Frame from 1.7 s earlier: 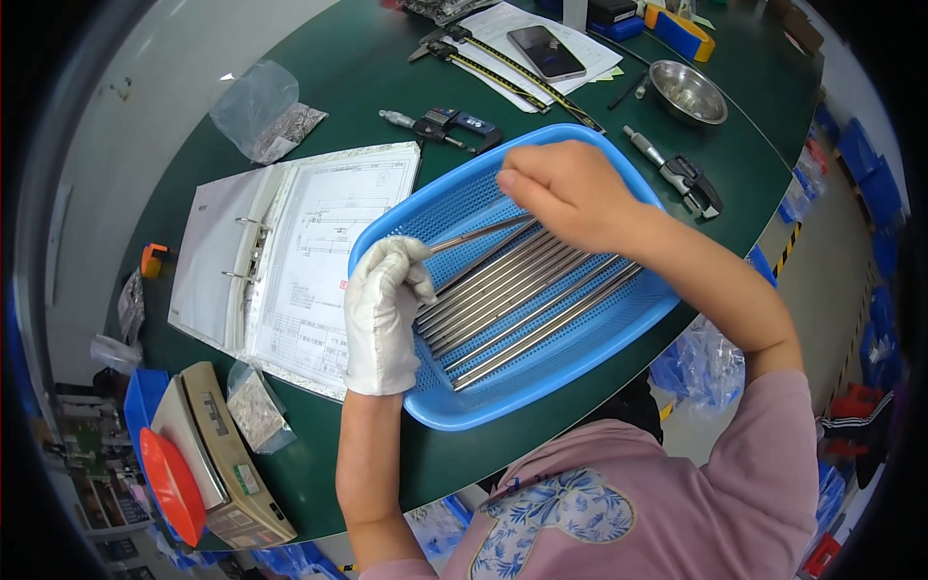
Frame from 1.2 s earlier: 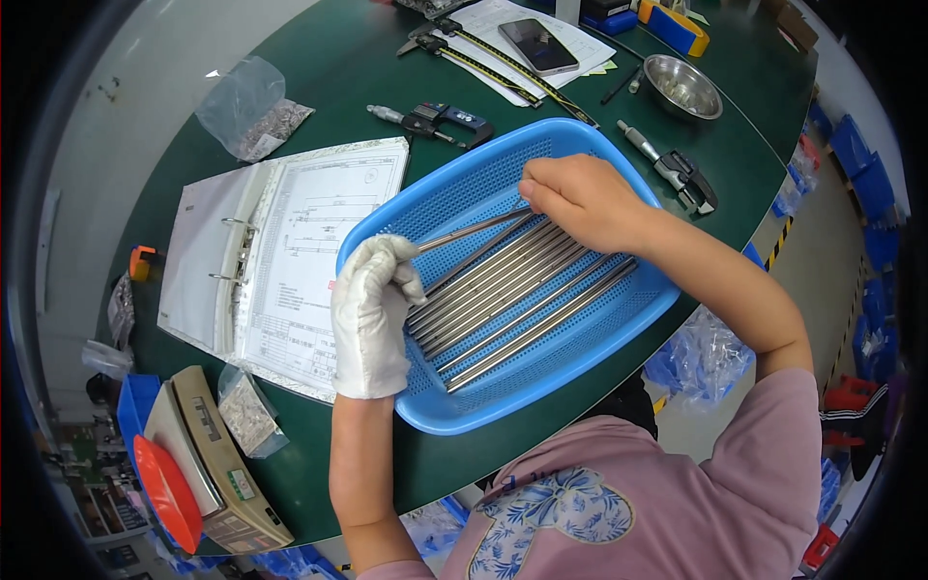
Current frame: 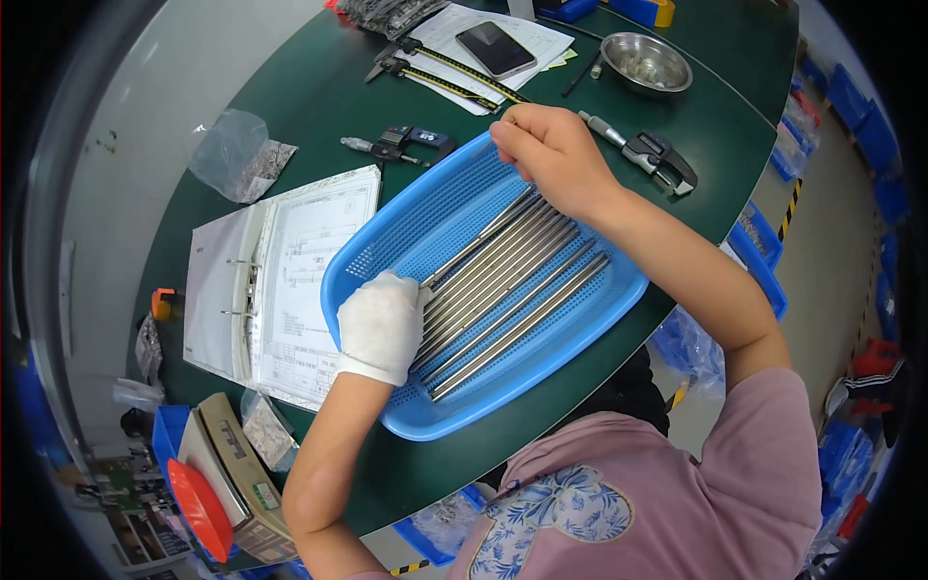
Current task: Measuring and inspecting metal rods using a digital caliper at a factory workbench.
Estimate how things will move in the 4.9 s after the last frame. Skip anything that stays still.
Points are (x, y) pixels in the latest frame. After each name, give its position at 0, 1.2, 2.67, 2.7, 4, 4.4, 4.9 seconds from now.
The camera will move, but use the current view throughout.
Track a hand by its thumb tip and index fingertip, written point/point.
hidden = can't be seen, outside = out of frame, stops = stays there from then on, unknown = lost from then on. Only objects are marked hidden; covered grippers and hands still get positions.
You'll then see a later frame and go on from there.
polished steel rod: (473, 242) (437, 255) stops
polished steel rod: hidden (433, 236) (419, 251) (419, 251) (432, 243) (427, 247) (431, 256)
left hand: (426, 291)/(411, 301) (354, 256)/(369, 262) (362, 265)/(389, 254) (363, 264)/(389, 254) (359, 263)/(384, 255) (349, 274)/(377, 257) (375, 294)/(384, 271)
right hand: (497, 131)/(505, 159) (484, 165)/(500, 186) (437, 217)/(462, 223) (435, 218)/(461, 223) (489, 196)/(510, 202) (464, 205)/(491, 219) (454, 216)/(478, 230)

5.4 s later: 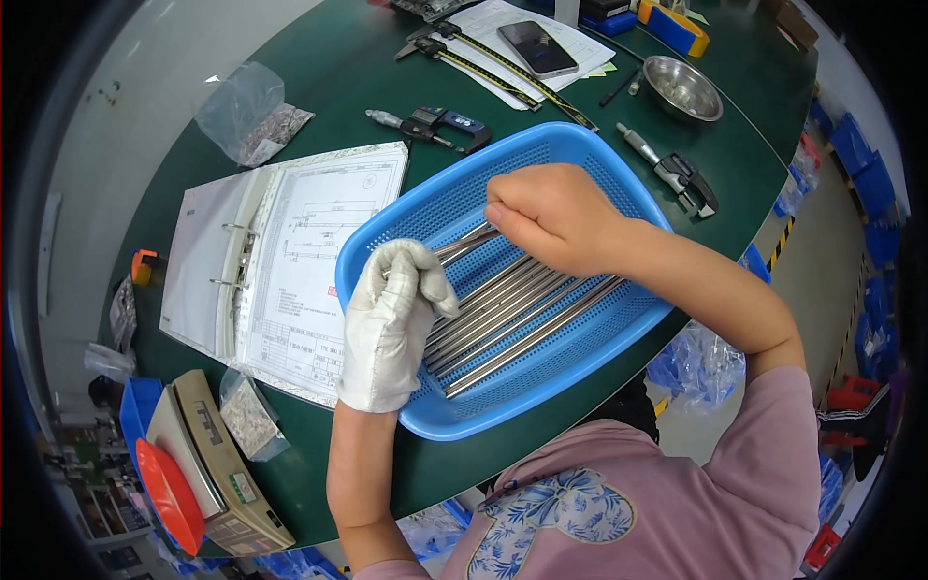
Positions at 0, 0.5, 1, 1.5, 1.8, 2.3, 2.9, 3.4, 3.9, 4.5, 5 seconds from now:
polished steel rod: (471, 244) (473, 243) (484, 239) (506, 209) (525, 186) hidden hidden hidden hidden hidden hidden
polished steel rod: hidden hidden hidden hidden hidden hidden hidden hidden (506, 227) (479, 242) (530, 207)
left hand: (402, 257)/(431, 252) (406, 258)/(431, 261) (395, 258)/(424, 263) (439, 211)/(453, 214) (465, 194)/(482, 198) (482, 211)/(466, 211) (492, 251)/(481, 238) (504, 268)/(493, 249) (441, 233)/(449, 238) (416, 230)/(462, 233) (466, 188)/(493, 203)
right hand: (495, 217)/(516, 221) (503, 214)/(520, 218) (548, 195)/(566, 210) (553, 163)/(580, 183) (564, 147)/(570, 157) (559, 155)/(559, 165) (555, 168)/(551, 176) (554, 174)/(555, 181) (530, 180)/(536, 186) (518, 212)/(535, 226) (543, 155)/(560, 168)

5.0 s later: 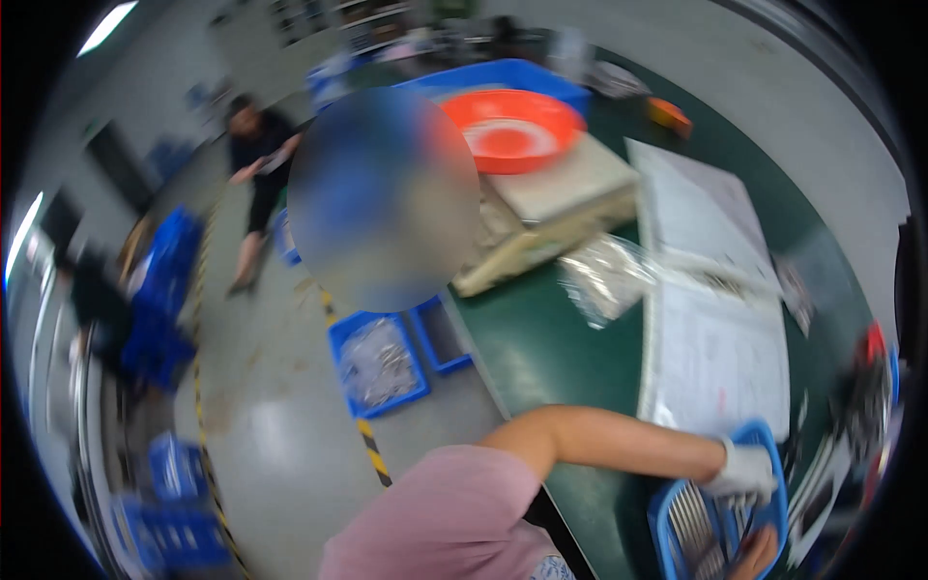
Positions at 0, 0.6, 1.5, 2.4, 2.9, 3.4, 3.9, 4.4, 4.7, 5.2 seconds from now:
polished steel rod: (740, 522) (751, 502) (738, 510) (743, 507) (748, 505) (752, 506) (756, 504) (755, 501) (755, 501) (751, 513)
left hand: (769, 486)/(757, 503) (763, 481)/(754, 496) (760, 471)/(747, 485) (762, 463)/(742, 481) (766, 454)/(748, 472) (764, 461)/(754, 473) (762, 458)/(753, 470) (764, 460)/(748, 476) stops
right hand: (763, 521)/(751, 532) (764, 515)/(749, 526) (763, 523)/(748, 538) (742, 540)/(726, 549) (748, 541)/(731, 548) (746, 540)/(732, 537) (756, 523)/(739, 530) (754, 512)/(735, 525) (753, 505)/(735, 518) (751, 538)/(729, 555)

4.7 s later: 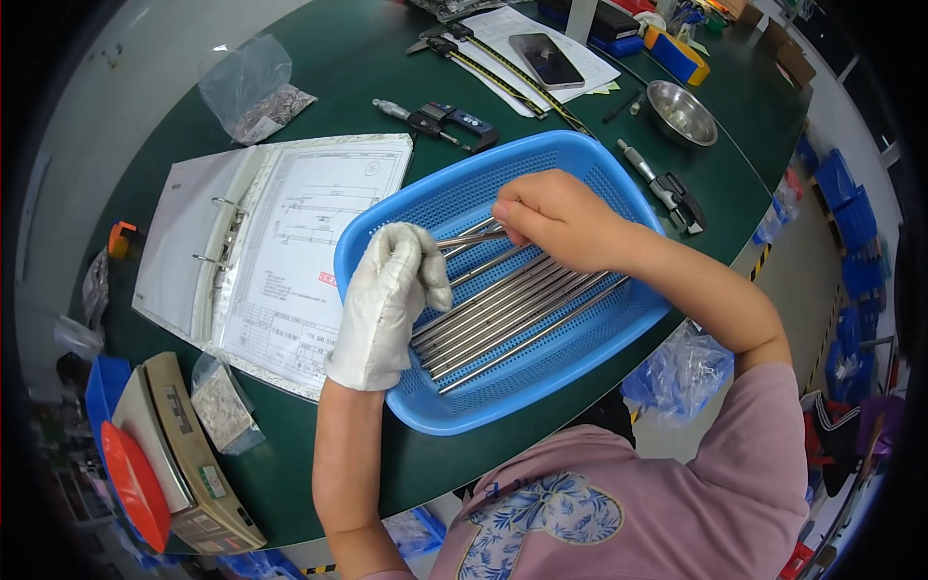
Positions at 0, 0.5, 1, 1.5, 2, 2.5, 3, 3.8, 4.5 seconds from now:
polished steel rod: (476, 238) (497, 238) (495, 238) (490, 242) (520, 249) (509, 240) (515, 239) hidden hidden
polished steel rod: hidden hidden hidden hidden hidden hidden (507, 270) (482, 239) (464, 249)
left hand: (410, 228)/(431, 248) (403, 229)/(428, 258) (400, 227)/(425, 254) (398, 230)/(422, 263) (445, 273)/(422, 279) (430, 282)/(394, 296) (443, 313)/(426, 315) (384, 235)/(415, 244) (396, 240)/(447, 254)
right hand: (498, 214)/(516, 232) (560, 201)/(578, 229) (558, 211)/(572, 233) (551, 216)/(565, 235) (576, 162)/(571, 193) (578, 160)/(571, 194) (577, 159)/(566, 193) (536, 188)/(556, 225) (485, 222)/(507, 240)

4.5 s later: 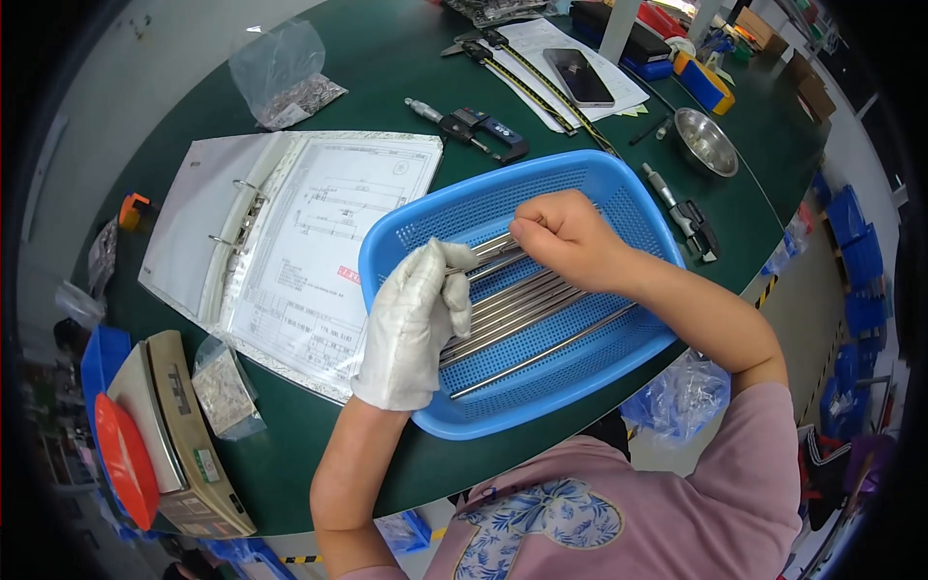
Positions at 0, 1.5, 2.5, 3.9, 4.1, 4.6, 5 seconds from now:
polished steel rod: (490, 257) (500, 256) (508, 251) (509, 251) (513, 251) (513, 256) (503, 256)
left hand: (426, 241)/(473, 260) (429, 238)/(460, 258) (421, 243)/(456, 257) (415, 243)/(450, 250) (423, 255)/(448, 259) (436, 255)/(458, 263) unknown
right hand: (513, 232)/(531, 251) (504, 235)/(516, 251) (556, 229)/(564, 247) (554, 229)/(557, 249) (565, 208)/(566, 237) (530, 248)/(539, 268) (532, 242)/(547, 268)

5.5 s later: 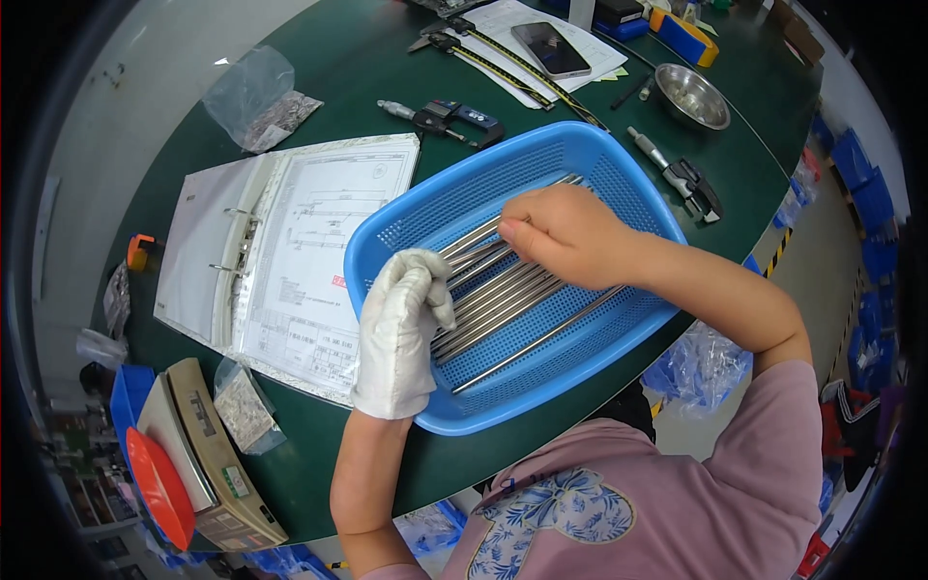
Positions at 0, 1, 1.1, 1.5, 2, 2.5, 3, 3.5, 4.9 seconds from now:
polished steel rod: (478, 257) (497, 246) (499, 244) (498, 246) (533, 235) (540, 231) (545, 224) hidden hidden
left hand: (418, 261)/(443, 267) (419, 267)/(438, 271) (421, 270)/(440, 274) (420, 268)/(437, 274) (445, 275)/(437, 277) (445, 299)/(426, 296) (451, 306)/(436, 303) (432, 259)/(442, 266) (493, 193)/(508, 214)
right hand: (506, 232)/(525, 245) (558, 208)/(569, 235) (557, 209)/(568, 236) (552, 213)/(561, 233) (579, 140)/(577, 181) (601, 125)/(593, 174) (591, 130)/(559, 136) (568, 154)/(544, 171) (524, 161)/(547, 182)

